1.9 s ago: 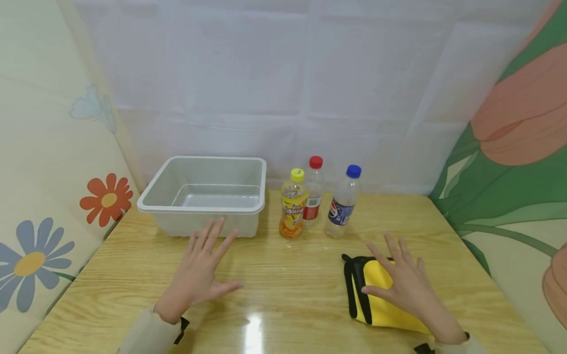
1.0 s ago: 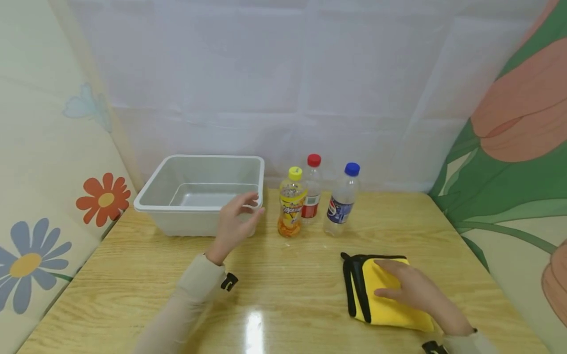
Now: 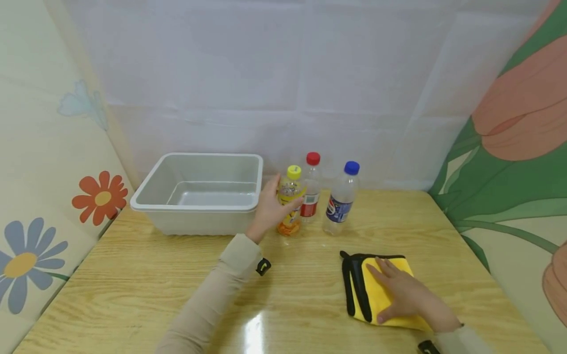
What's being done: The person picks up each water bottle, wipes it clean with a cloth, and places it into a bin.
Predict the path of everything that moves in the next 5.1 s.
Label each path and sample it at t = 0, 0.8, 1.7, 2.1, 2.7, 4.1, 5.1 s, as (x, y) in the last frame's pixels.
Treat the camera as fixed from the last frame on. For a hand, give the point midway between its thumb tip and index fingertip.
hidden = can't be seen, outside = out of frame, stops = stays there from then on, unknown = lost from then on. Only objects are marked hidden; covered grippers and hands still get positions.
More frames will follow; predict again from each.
yellow-capped orange drink bottle: (290, 204) (289, 207) (286, 234) (282, 245) (280, 250) stops
yellow cloth with black trim: (381, 290) (381, 286) (380, 284) (379, 279) (364, 269) (320, 245) (314, 251)
left hand: (298, 185) (296, 188) (294, 216) (290, 226) (288, 232) (285, 236) (285, 237)
right hand: (378, 296) (377, 289) (378, 281) (378, 276) (367, 261) (328, 238) (314, 243)

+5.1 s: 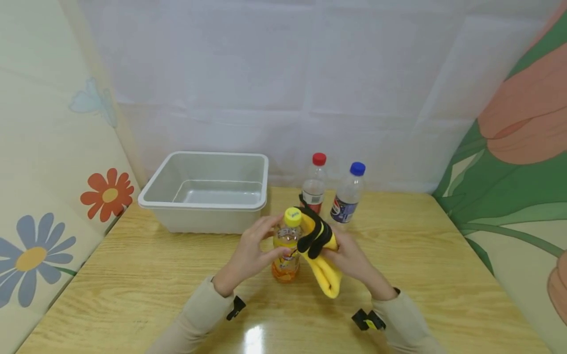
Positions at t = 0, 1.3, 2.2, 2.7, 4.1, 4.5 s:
yellow cloth with black trim: (319, 251) (313, 268) (314, 274) (318, 276) (329, 259) (331, 252)
right hand: (320, 242) (310, 256) (309, 261) (315, 263) (332, 249) (337, 240)

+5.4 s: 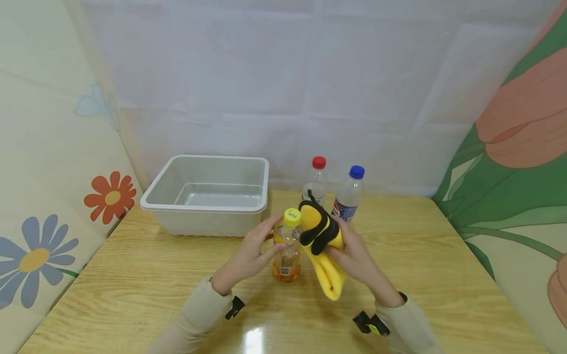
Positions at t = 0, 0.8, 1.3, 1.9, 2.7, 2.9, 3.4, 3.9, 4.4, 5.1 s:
yellow cloth with black trim: (322, 247) (319, 247) (318, 248) (319, 253) (316, 262) (315, 263) (313, 269) (312, 273) stops
right hand: (329, 233) (323, 231) (319, 232) (316, 235) (314, 240) (315, 243) (314, 247) (312, 251) (312, 253) (314, 257)

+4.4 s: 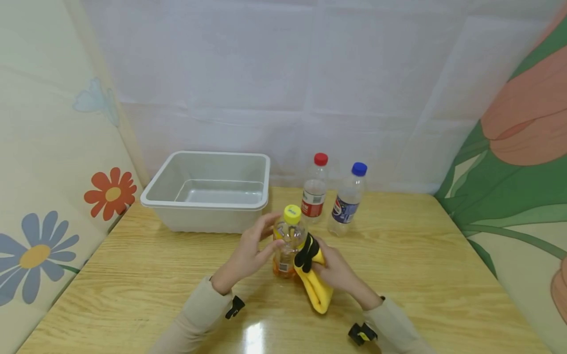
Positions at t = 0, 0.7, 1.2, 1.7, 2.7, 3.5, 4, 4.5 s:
yellow cloth with black trim: (313, 271) (315, 274) (318, 276) (321, 274) (328, 252) (320, 249) (318, 251) (317, 256)
right hand: (313, 251) (315, 255) (317, 257) (322, 258) (336, 238) (325, 231) (321, 234) (318, 236)

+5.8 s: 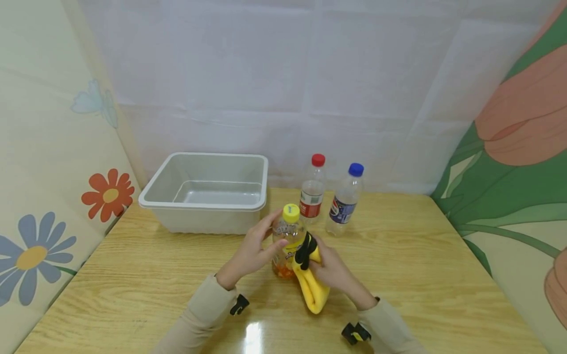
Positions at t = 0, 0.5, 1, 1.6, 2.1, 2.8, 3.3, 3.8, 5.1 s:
yellow cloth with black trim: (310, 270) (311, 274) (312, 276) (317, 281) (320, 283) (322, 286) (325, 282) (329, 269) (321, 254)
right hand: (312, 249) (311, 253) (311, 256) (316, 261) (318, 265) (319, 268) (325, 266) (335, 255) (327, 237)

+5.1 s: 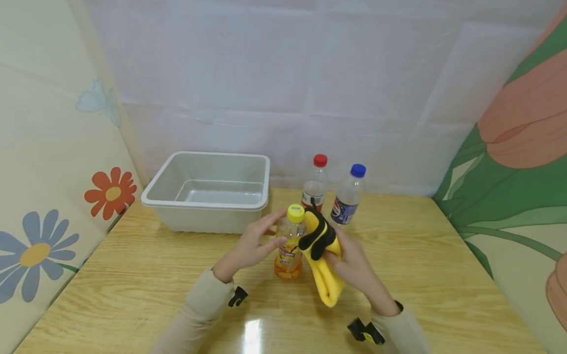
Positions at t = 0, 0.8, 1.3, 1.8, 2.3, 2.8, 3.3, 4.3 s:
yellow cloth with black trim: (322, 255) (318, 257) (316, 261) (313, 264) (311, 268) (310, 273) (309, 278) (315, 281)
right hand: (329, 238) (322, 241) (321, 241) (319, 243) (318, 248) (315, 250) (312, 257) (316, 262)

